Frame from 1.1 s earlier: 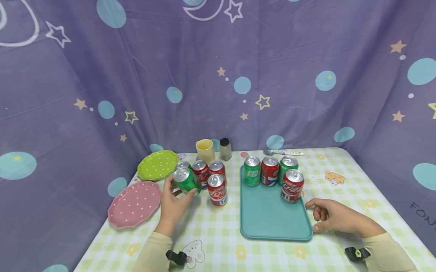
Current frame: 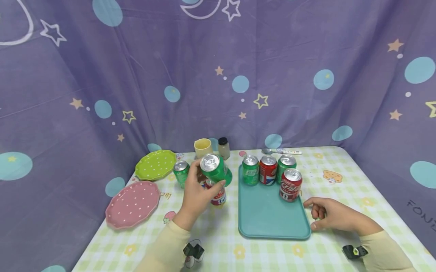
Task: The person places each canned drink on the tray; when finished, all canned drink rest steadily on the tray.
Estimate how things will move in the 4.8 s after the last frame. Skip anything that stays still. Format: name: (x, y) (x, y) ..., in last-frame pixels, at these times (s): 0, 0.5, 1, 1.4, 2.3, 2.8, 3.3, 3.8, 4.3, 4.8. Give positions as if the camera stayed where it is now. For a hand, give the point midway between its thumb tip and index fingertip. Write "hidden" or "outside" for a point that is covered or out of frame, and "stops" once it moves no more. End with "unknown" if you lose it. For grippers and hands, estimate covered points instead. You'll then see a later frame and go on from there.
green soda can: (215, 169) (247, 176) (262, 181) (270, 183) stops
left hand: (211, 170) (244, 177) (258, 180) (266, 181) (266, 182) (262, 180) (248, 176) (213, 179) (211, 184) (211, 186)

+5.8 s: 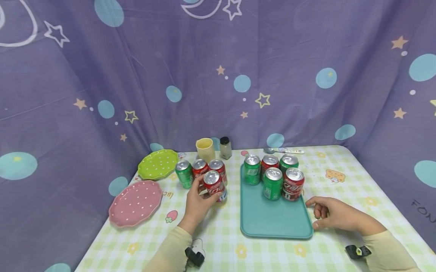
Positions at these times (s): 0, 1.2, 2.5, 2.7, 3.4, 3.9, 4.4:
red cola can: (215, 186) (249, 183) (253, 183) stops
left hand: (210, 183) (244, 179) (247, 179) (243, 174) (189, 152) (173, 160) (180, 169)

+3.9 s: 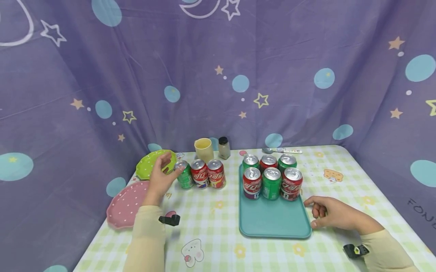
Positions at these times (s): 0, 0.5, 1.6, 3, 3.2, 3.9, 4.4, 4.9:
green soda can: (184, 175) (183, 174) (175, 171) (190, 156) (209, 161) (269, 190) (289, 201) (295, 200)
left hand: (172, 160) (178, 169) (168, 165) (184, 152) (202, 156) (267, 188) (288, 198) (291, 195)

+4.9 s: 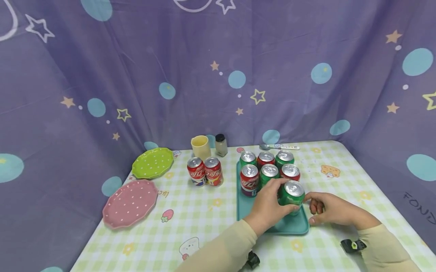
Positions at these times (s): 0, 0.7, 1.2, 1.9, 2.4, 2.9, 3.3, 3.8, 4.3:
red cola can: (196, 172) (196, 172) (196, 172) (196, 172) (196, 172) (195, 172) (196, 172) (188, 168) (173, 154)
left hand: (289, 192) (288, 192) (283, 189) (199, 151) (182, 161) (191, 168) (193, 168) (184, 164) (170, 151)

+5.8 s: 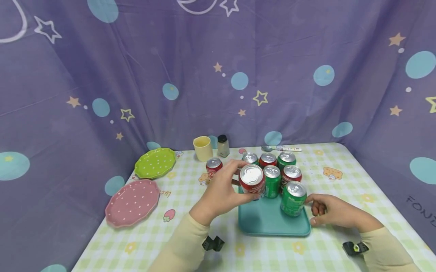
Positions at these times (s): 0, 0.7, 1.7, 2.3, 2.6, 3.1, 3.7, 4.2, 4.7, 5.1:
red cola can: (252, 181) (270, 197) stops
red and yellow cola can: (214, 168) (214, 168) (214, 168) (214, 168) (214, 168) (214, 168) (215, 172) (212, 164) (224, 171) (239, 189)
left hand: (250, 181) (267, 195) (268, 195) (265, 192) (239, 169) (202, 157) (212, 166) (209, 159) (219, 167) (235, 184)

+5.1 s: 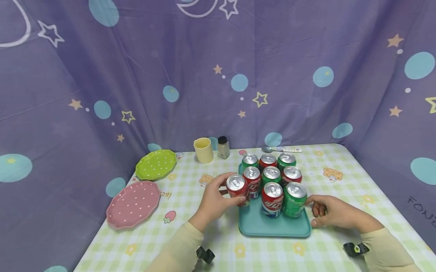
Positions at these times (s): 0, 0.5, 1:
red and yellow cola can: (238, 190) (249, 199) (251, 199)
left hand: (235, 185) (246, 194) (248, 194)

